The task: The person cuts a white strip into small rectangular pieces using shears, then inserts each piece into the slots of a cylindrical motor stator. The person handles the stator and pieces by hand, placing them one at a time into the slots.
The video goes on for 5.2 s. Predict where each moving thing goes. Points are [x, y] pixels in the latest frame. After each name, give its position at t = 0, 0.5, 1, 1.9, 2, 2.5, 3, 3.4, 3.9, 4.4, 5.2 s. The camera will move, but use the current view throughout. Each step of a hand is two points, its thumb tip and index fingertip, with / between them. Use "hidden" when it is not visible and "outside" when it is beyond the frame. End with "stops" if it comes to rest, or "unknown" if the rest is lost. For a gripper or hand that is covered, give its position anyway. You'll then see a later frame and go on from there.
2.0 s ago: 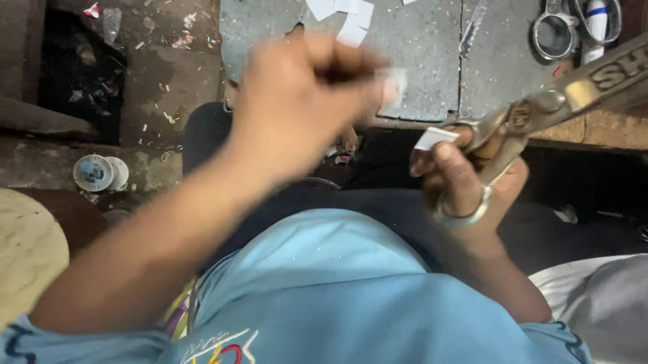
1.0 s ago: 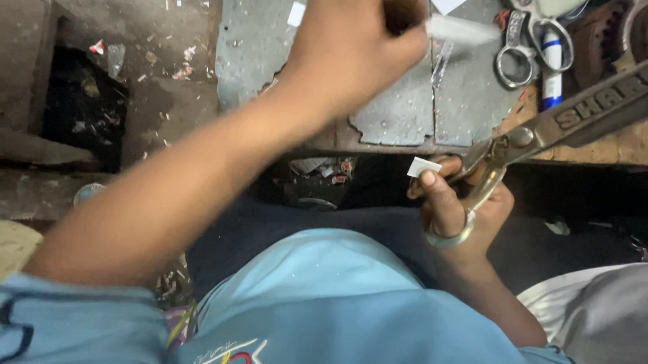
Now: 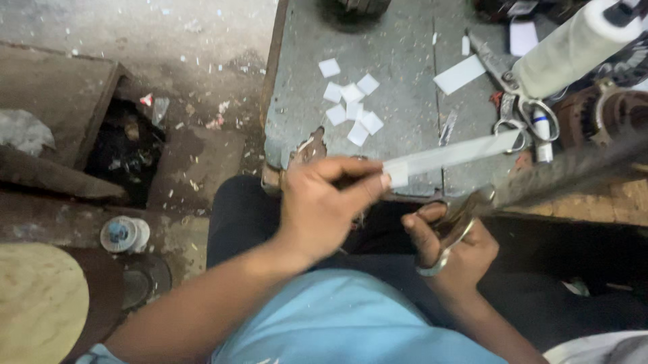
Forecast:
large metal shears: [481, 200] [383, 219] [374, 208] [372, 212] [390, 207] [490, 168] [501, 164] [504, 164] [464, 186] [373, 213] [354, 209]
white strip: [451, 155] [426, 144] [425, 154] [439, 106] [439, 106] [439, 106] [461, 87] [440, 168] [424, 161] [398, 138] [375, 157]
small creased white piece: [395, 174] [372, 163] [375, 165] [370, 170] [370, 184] [412, 215] [416, 217] [416, 205] [387, 179] [365, 150] [368, 159]
small white piece: hidden hidden hidden hidden hidden [377, 116] [366, 107] [355, 99] stops
left hand: [384, 181]/[383, 170] [362, 168]/[361, 157] [362, 171]/[362, 161] [358, 178]/[356, 168] [363, 189]/[358, 178] [394, 118]/[392, 103] [430, 95]/[418, 81] [393, 188]/[391, 176] [380, 182]/[380, 174] [355, 155]/[355, 144] [357, 163]/[358, 151]
right hand: [410, 221]/[420, 222] [364, 280]/[379, 261] [352, 267]/[368, 253] [348, 256]/[371, 259] [362, 253]/[376, 249] [420, 215]/[421, 214] [422, 220]/[423, 220] [425, 210]/[433, 206] [412, 213]/[423, 212] [360, 269]/[376, 257] [340, 253]/[360, 254]

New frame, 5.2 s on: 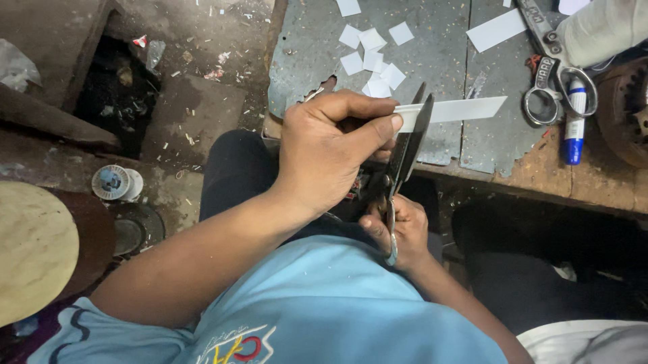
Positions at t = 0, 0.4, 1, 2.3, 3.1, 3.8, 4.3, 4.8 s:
large metal shears: [397, 177] [395, 180] [482, 142] [536, 79] stops
white strip: [453, 110] [439, 98] [417, 114] stops
small creased white piece: [407, 118] [400, 124] hidden [452, 184] [470, 186] [433, 132] [434, 123] [444, 106]
left hand: [393, 122]/[396, 109] [388, 124]/[390, 113] [377, 80]/[396, 64] [420, 194]/[427, 183] [423, 213]/[441, 185] [373, 83]/[373, 48] outside unknown
right hand: [359, 222]/[378, 224] [359, 224]/[381, 232] [462, 214]/[464, 202] [460, 191]/[463, 181] [484, 189]/[488, 181] [446, 167]/[452, 150] [438, 133]/[451, 135] [450, 116]/[461, 124]

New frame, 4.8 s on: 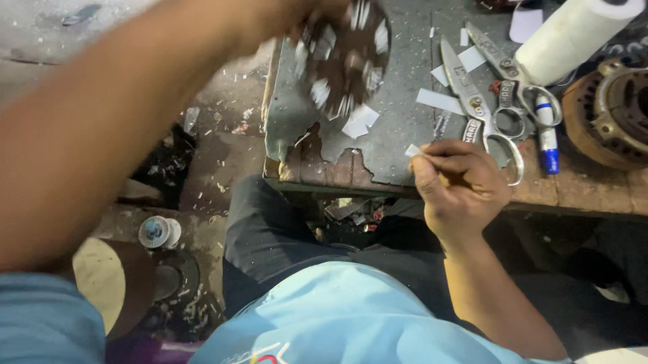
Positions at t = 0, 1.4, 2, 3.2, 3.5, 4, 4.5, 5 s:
slotted stator with shaft: hidden [219, 178] [204, 208] [229, 199] [248, 213] [430, 120] [473, 124] [477, 129]
small creased white piece: [413, 151] [332, 156] hidden hidden hidden hidden hidden hidden
small white piece: [364, 98] [364, 98] [364, 98] [409, 100] [421, 101] [399, 164] [392, 165] [402, 185]
right hand: [419, 159]/[430, 164] [338, 166]/[349, 147] [364, 160]/[382, 142] [412, 114]/[409, 101] [432, 99]/[441, 81] [419, 172]/[413, 154] [402, 172]/[404, 163] [402, 193]/[410, 186]

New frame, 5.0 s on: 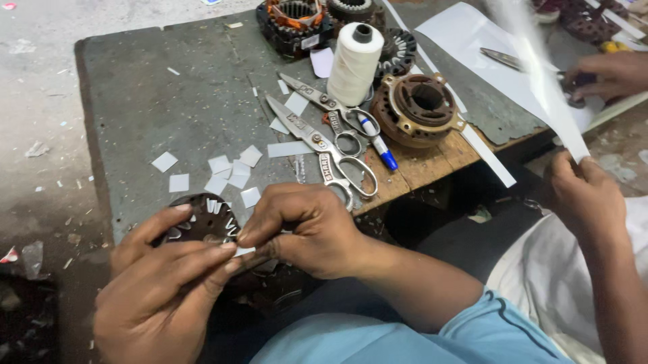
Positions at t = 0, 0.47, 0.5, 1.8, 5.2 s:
slotted stator with shaft: [200, 227] [202, 225] [201, 226] [184, 227] hidden
small white piece: [244, 250] [238, 245] [237, 249] [165, 220] hidden
left hand: [235, 259]/[226, 244] [234, 262]/[231, 254] [234, 267]/[231, 260] [199, 272]/[164, 233] unknown
right hand: [255, 252]/[256, 244] [255, 260]/[252, 246] [254, 261]/[252, 249] [197, 215]/[206, 211] [272, 266]/[268, 259]

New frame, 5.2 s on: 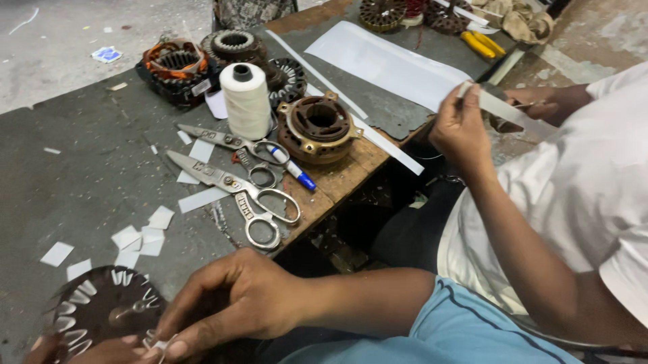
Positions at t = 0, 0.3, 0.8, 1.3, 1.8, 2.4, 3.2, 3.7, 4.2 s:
slotted stator with shaft: hidden [109, 319] [114, 321] [117, 319] [80, 354] [61, 362] outside outside outside
small white piece: [162, 347] [174, 353] [170, 359] [168, 361] [153, 314] [94, 341] [68, 361] hidden hidden
right hand: [190, 344]/[187, 337] [187, 353]/[181, 347] [187, 360]/[192, 354] outside/[175, 353] [171, 317]/[179, 304] [100, 347]/[126, 335] [78, 361]/[66, 349] [58, 360]/[49, 329] [147, 259]/[111, 253]

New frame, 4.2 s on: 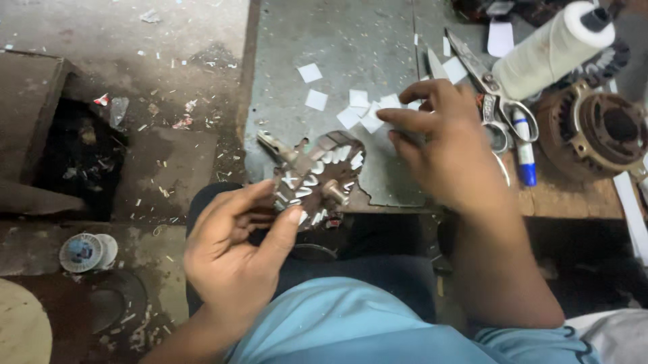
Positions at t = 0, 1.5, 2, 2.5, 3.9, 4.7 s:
slotted stator with shaft: [319, 179] [354, 150] [295, 141] [282, 156] [312, 152] [310, 149]
small white piece: hidden [368, 199] [331, 205] [308, 208] [327, 157] [330, 156]
left hand: [295, 211]/[275, 187] [361, 202]/[356, 181] [279, 187]/[285, 170] [255, 211]/[275, 196] [319, 197]/[292, 144] [321, 198]/[293, 144]
right hand: [396, 137]/[388, 110] [382, 213]/[390, 200] [377, 213]/[383, 197] [391, 241]/[393, 217] [333, 160]/[350, 169] [340, 152]/[351, 144]

